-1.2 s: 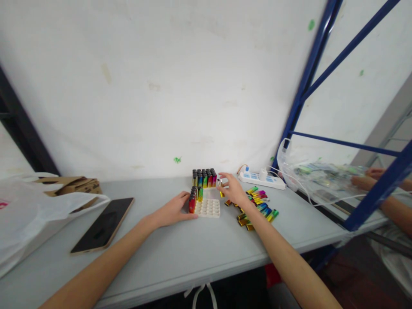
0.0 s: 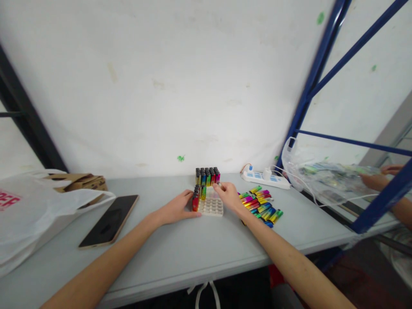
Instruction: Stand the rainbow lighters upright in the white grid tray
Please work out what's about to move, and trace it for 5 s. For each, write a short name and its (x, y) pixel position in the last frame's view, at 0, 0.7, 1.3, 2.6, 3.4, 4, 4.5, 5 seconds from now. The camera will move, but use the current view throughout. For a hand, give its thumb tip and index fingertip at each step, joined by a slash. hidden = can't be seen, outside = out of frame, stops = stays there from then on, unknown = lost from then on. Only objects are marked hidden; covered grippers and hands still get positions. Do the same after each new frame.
silver and gold lighter: (219, 185) (219, 184) (211, 198) (203, 196) stops
green and gold lighter: hidden hidden hidden hidden (235, 183) (223, 183) (218, 186) (223, 188)
right hand: (214, 184)/(222, 193) (214, 185)/(221, 193) (207, 189)/(211, 196) (223, 181)/(224, 186) (231, 188)/(230, 177) (222, 184)/(221, 173) (215, 183)/(214, 179) (220, 179)/(224, 192)

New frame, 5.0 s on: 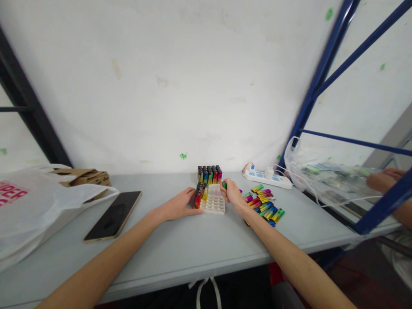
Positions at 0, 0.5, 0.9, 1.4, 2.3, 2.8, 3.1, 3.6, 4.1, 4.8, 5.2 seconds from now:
green and gold lighter: (225, 185) (223, 186) (221, 184) (208, 193) (205, 196) (205, 196) (205, 196) (205, 196) (205, 196) hidden hidden
magenta and gold lighter: (237, 194) (237, 194) (237, 194) (237, 194) (231, 190) (221, 180) (223, 186) (221, 185) (219, 184) (204, 199) (204, 199)
right hand: (222, 177)/(226, 190) (221, 179)/(223, 191) (221, 174)/(214, 184) (208, 189)/(209, 187) (229, 191)/(232, 186) (217, 180)/(217, 176) (221, 174)/(225, 190) unknown

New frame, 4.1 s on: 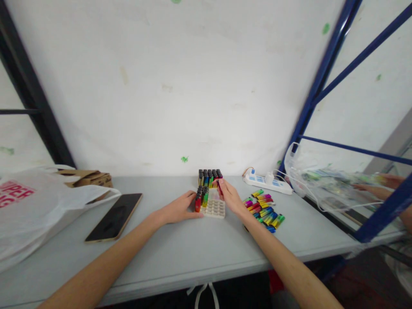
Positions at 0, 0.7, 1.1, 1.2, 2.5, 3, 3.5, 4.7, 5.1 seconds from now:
magenta and gold lighter: (220, 188) (205, 203) (204, 202) (204, 202) (204, 202) (204, 202) (204, 202) hidden hidden
green and gold lighter: hidden hidden hidden hidden (228, 186) (225, 186) (224, 189) (206, 205) (204, 205)
right hand: (220, 181)/(213, 187) (202, 203)/(208, 203) (224, 185)/(228, 188) (240, 183)/(245, 186) (224, 181)/(224, 185) (218, 184)/(221, 192) (217, 187)/(222, 197) (206, 202)/(212, 206) (202, 208)/(208, 208)

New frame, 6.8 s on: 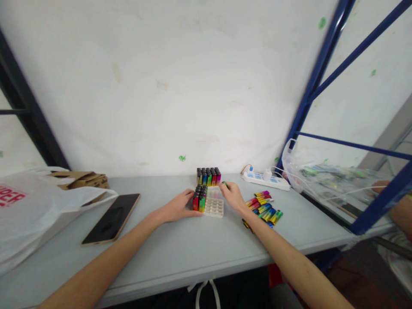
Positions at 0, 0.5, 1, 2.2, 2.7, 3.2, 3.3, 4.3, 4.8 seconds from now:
green and gold lighter: (226, 185) (223, 187) (213, 195) stops
magenta and gold lighter: hidden hidden hidden (237, 198) (227, 183) (226, 190) (226, 190) (218, 195) (213, 197)
right hand: (219, 183)/(224, 194) (217, 185)/(221, 195) (210, 188)/(216, 196) (234, 201)/(234, 193) (222, 182)/(222, 188) (221, 190)/(224, 198) (220, 188)/(224, 197) (214, 191)/(218, 197) (209, 196)/(212, 201)

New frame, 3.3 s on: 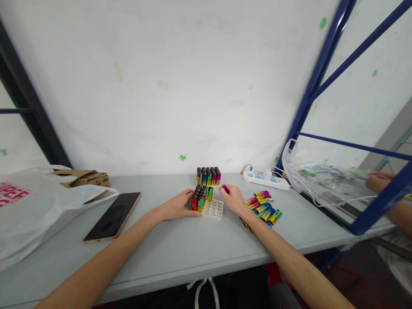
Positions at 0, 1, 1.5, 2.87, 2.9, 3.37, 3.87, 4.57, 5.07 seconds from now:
magenta and gold lighter: (226, 189) (218, 194) (212, 196) stops
magenta and gold lighter: hidden hidden hidden hidden hidden hidden (242, 186) (225, 178) (223, 187)
right hand: (220, 188)/(224, 196) (214, 190)/(217, 196) (208, 195)/(212, 200) (255, 189)/(256, 183) (256, 192)/(258, 184) (243, 192)/(241, 188) (238, 185)/(241, 178) (219, 176)/(218, 180) (217, 186)/(223, 194)

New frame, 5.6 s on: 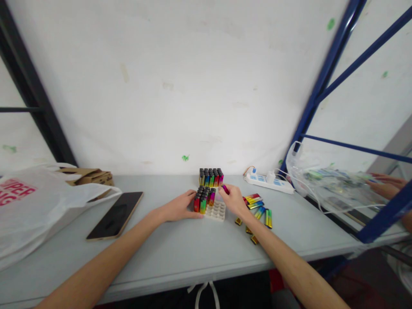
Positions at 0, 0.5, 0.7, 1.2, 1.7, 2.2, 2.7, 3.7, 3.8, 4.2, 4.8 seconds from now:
magenta and gold lighter: (226, 190) (217, 202) (212, 200) (211, 200) (211, 200) (211, 200) (211, 200) (211, 200) (211, 200) (211, 200) hidden
red and gold lighter: hidden hidden hidden hidden hidden (238, 181) (224, 184) (226, 192) (225, 192) (217, 196) (212, 204)
right hand: (219, 187)/(223, 196) (212, 194)/(219, 202) (210, 198)/(218, 204) (216, 193)/(222, 201) (243, 192)/(248, 191) (239, 184)/(236, 184) (218, 186)/(221, 187) (218, 189)/(223, 199) (216, 188)/(222, 199) (213, 192)/(217, 197) (209, 201)/(212, 195)

